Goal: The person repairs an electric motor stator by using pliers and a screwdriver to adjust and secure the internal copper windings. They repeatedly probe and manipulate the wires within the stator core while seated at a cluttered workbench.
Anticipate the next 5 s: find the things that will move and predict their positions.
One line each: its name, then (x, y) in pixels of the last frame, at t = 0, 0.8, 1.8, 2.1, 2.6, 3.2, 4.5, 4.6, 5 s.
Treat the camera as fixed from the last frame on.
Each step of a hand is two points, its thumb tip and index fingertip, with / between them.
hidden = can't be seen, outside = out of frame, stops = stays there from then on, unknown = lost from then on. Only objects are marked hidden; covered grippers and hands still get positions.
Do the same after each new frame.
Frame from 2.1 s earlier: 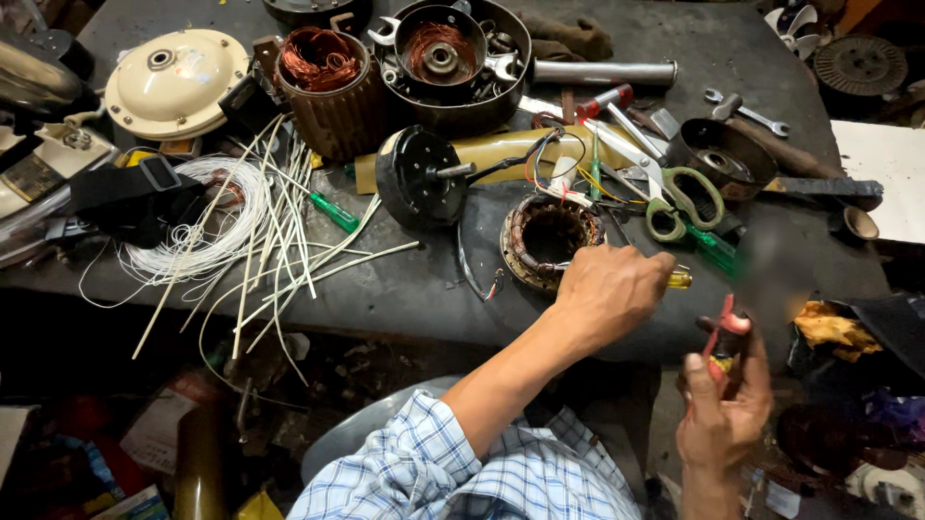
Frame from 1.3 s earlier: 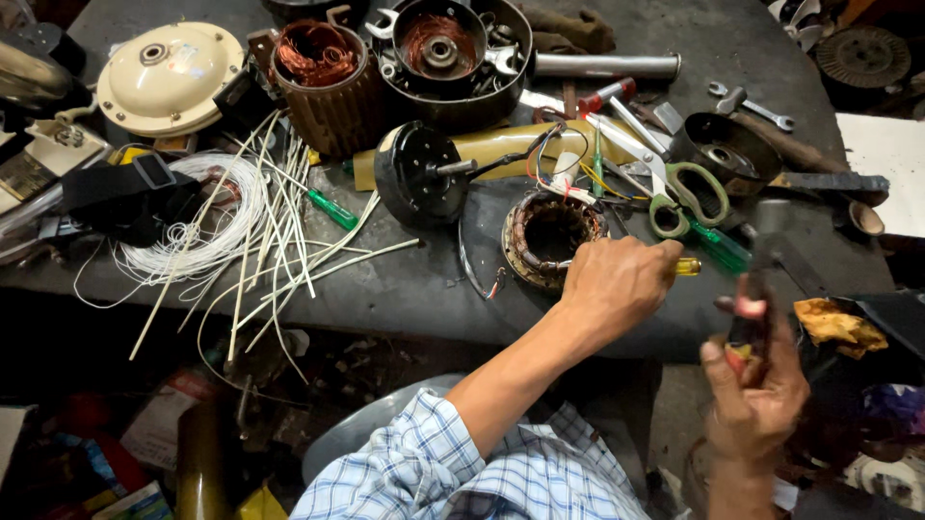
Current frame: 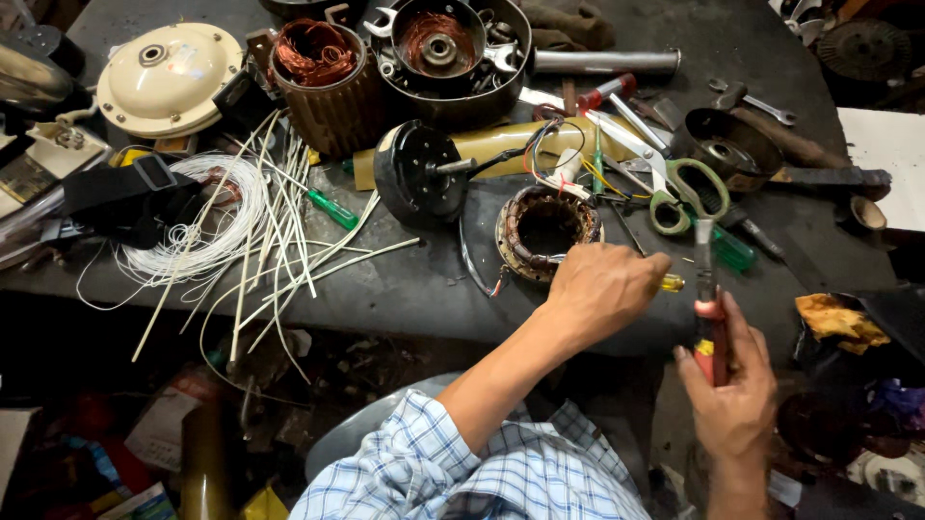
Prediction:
copper-wound motor stator: (548, 233) (548, 233) (548, 233) (548, 233) (548, 233) (548, 233) (564, 233) (565, 233) (575, 235)
yellow-handled screwdriver: (629, 272) (632, 288) (635, 285) (634, 287) (635, 283) (614, 419) (593, 282) (595, 277) (623, 269)
red-handled pliers: (708, 311) (709, 333) (688, 337) (692, 340) (692, 338) (687, 275) (712, 269) stops
left hand: (654, 277)/(646, 275) (653, 306)/(653, 295) (654, 294)/(665, 273) (659, 295)/(668, 272) (660, 288)/(664, 273) (635, 447)/(652, 408) (554, 288)/(555, 189) (551, 290)/(558, 191) (563, 289)/(573, 179)
right hand: (680, 353)/(721, 295) (684, 379)/(727, 324) (645, 374)/(695, 328) (651, 373)/(704, 328) (656, 371)/(707, 321) (687, 320)/(709, 272) (559, 293)/(576, 243) (568, 293)/(579, 245) (576, 291)/(612, 208)

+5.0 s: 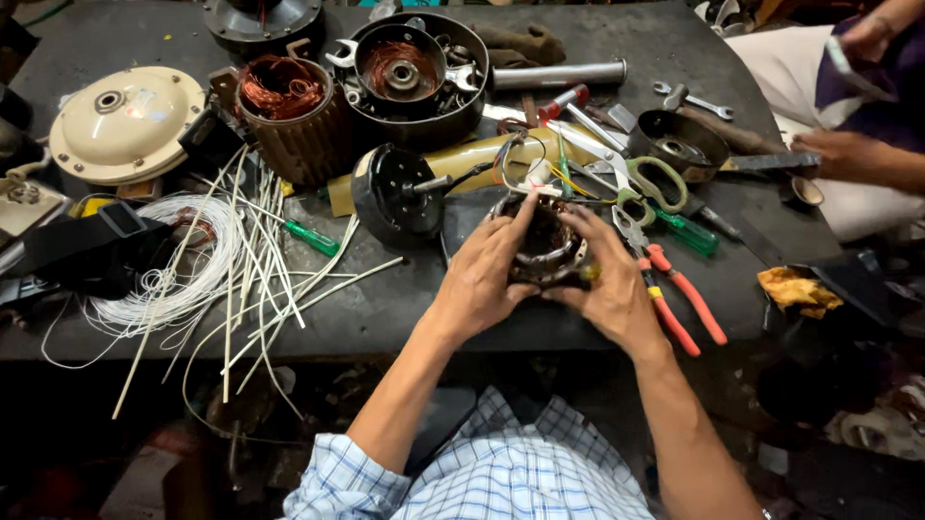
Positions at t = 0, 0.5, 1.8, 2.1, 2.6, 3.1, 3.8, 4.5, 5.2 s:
copper-wound motor stator: (539, 241) (548, 204) (513, 223) (503, 236) (539, 251) (546, 267) stops
yellow-handled screwdriver: (585, 270) (614, 233) (587, 201) (612, 228) (618, 284) (639, 337) (618, 330) (601, 305) (596, 298)
left hand: (532, 294)/(528, 190) (544, 246)/(517, 114) (518, 266)/(439, 141) (516, 271)/(451, 158) (553, 302)/(507, 197) (581, 317)/(541, 250) (579, 298)/(497, 214) (574, 291)/(480, 211) (530, 260)/(475, 192)
right hand: (544, 296)/(569, 214) (555, 248)/(594, 170) (567, 218)/(552, 187) (589, 227)/(577, 191) (618, 296)/(616, 263) (629, 338)/(631, 306) (610, 337)/(606, 302) (600, 330)/(598, 294) (601, 328)/(596, 295)

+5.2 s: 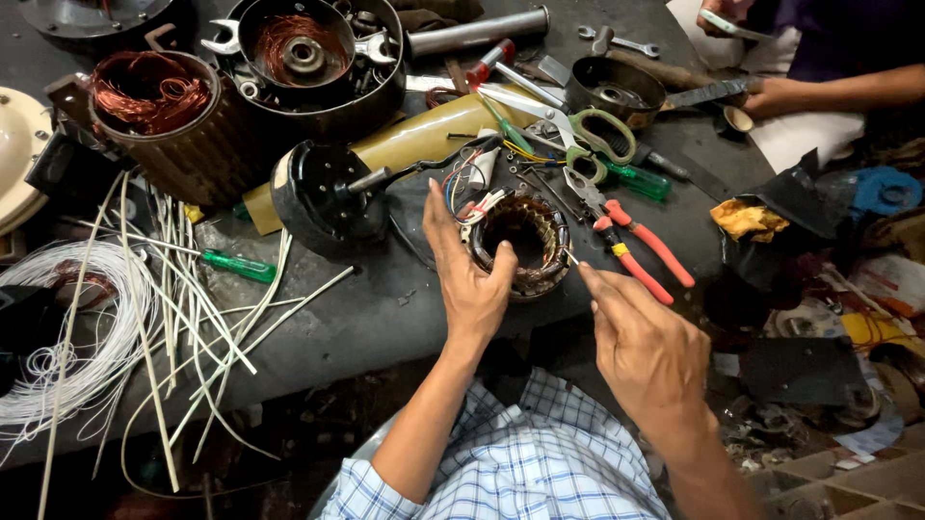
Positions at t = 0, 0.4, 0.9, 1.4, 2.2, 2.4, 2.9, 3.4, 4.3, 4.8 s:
yellow-handled screwdriver: (585, 272) (646, 280) (580, 269) (589, 280) (583, 271) (578, 266) (575, 257) (571, 249) (581, 264) (577, 263)
left hand: (504, 244)/(428, 181) (497, 249)/(429, 180) (495, 250)/(425, 177) (494, 248)/(427, 177) (492, 235)/(426, 154) (489, 239)/(426, 154) (491, 236)/(426, 154) stops
right hand: (597, 302)/(585, 269) (643, 294)/(638, 275) (586, 292)/(581, 264) (589, 294)/(583, 270) (585, 291)/(578, 258) (579, 284)/(574, 251) (581, 277)/(572, 238) (575, 274)/(569, 227) (567, 271)/(565, 226) (575, 270)/(567, 227)

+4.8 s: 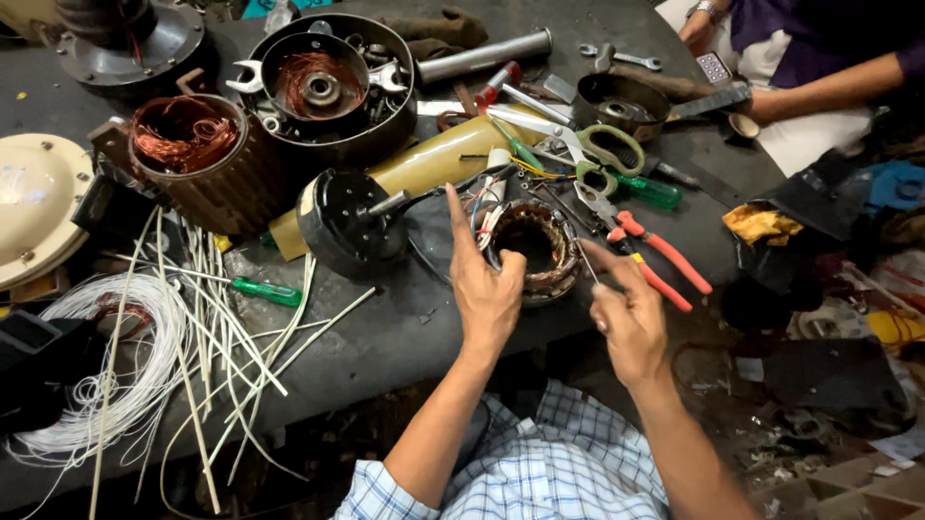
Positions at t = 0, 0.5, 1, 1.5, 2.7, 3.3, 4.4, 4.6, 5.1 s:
copper-wound motor stator: (529, 250) (535, 250) (547, 251) (557, 257) (572, 269) (580, 263) (583, 269) (580, 267) (574, 259)
yellow-handled screwdriver: (597, 283) (601, 280) (603, 283) (607, 295) (685, 281) (626, 309) (636, 340) (636, 341) (630, 331)
left hand: (509, 254)/(445, 186) (524, 259)/(447, 202) (527, 263)/(471, 185) (524, 260)/(501, 167) (541, 257)/(542, 162) (589, 304)/(537, 193) (597, 302)/(512, 213) (578, 258)/(525, 174) (541, 234)/(497, 162)
right hand: (595, 291)/(586, 247) (601, 285)/(592, 265) (615, 290)/(602, 272) (610, 301)/(607, 289) (647, 279)/(664, 271) (599, 305)/(606, 283) (633, 345)/(624, 310) (633, 347)/(624, 308) (624, 330)/(620, 291)

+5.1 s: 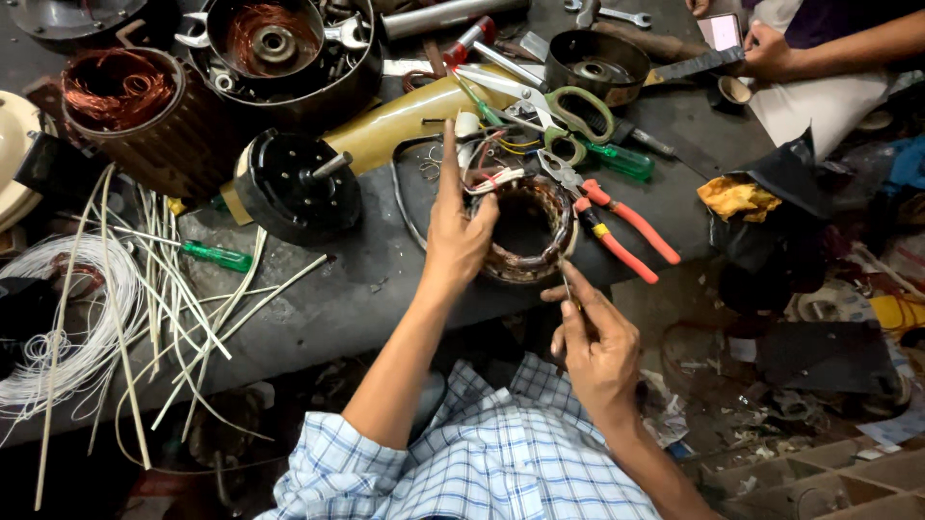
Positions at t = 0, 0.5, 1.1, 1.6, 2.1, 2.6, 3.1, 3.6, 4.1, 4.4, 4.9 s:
yellow-handled screwdriver: (572, 303) (577, 271) (576, 280) (582, 275) (583, 267) (577, 260) (583, 246) (599, 246) (588, 280) (591, 274) (670, 265)
left hand: (490, 202)/(444, 123) (485, 222)/(419, 143) (484, 223)/(415, 146) (481, 224)/(412, 146) (485, 223)/(416, 144) (487, 220)/(419, 142) (487, 218)/(421, 141) (484, 225)/(428, 142) (481, 229)/(457, 125) (486, 224)/(473, 114) (508, 219)/(526, 113)
right hand: (567, 302)/(566, 262) (577, 275)/(574, 239) (579, 285)/(575, 248) (585, 275)/(572, 242) (579, 270)/(571, 234) (573, 259)/(576, 219) (581, 247)/(582, 235) (604, 203)/(600, 218) (593, 251)/(614, 237) (591, 244)/(615, 235) (685, 229)/(688, 215)

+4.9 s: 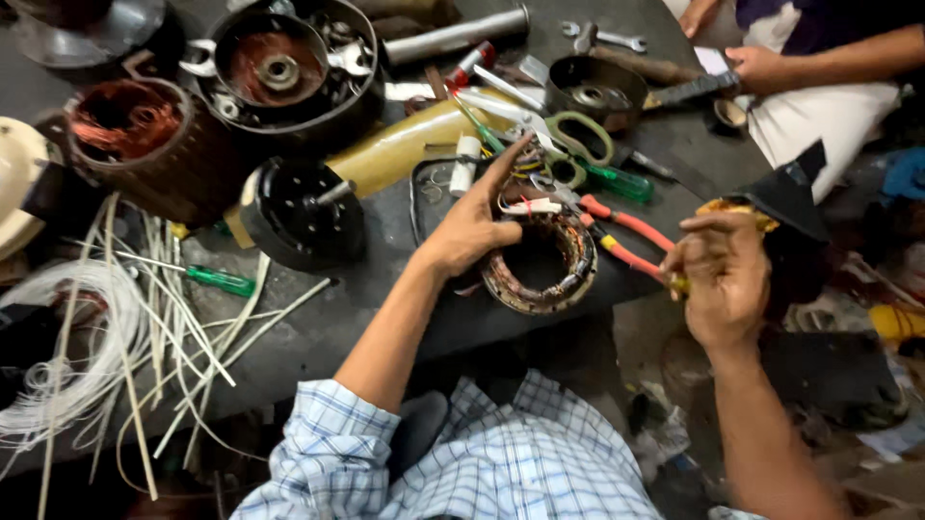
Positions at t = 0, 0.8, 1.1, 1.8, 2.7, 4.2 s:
yellow-handled screwdriver: (675, 283) (590, 323) (592, 328) (604, 319) (595, 303) (586, 288)
left hand: (513, 238)/(530, 135) (543, 303)/(525, 222) (553, 299)/(539, 221) (546, 289)/(533, 207) (555, 302)/(505, 211) (562, 302)/(499, 210)
right hand: (689, 248)/(691, 234) (559, 307)/(571, 301) (565, 310)/(576, 304) (582, 315)/(584, 294) (610, 323)/(593, 296) (608, 302)/(581, 281)

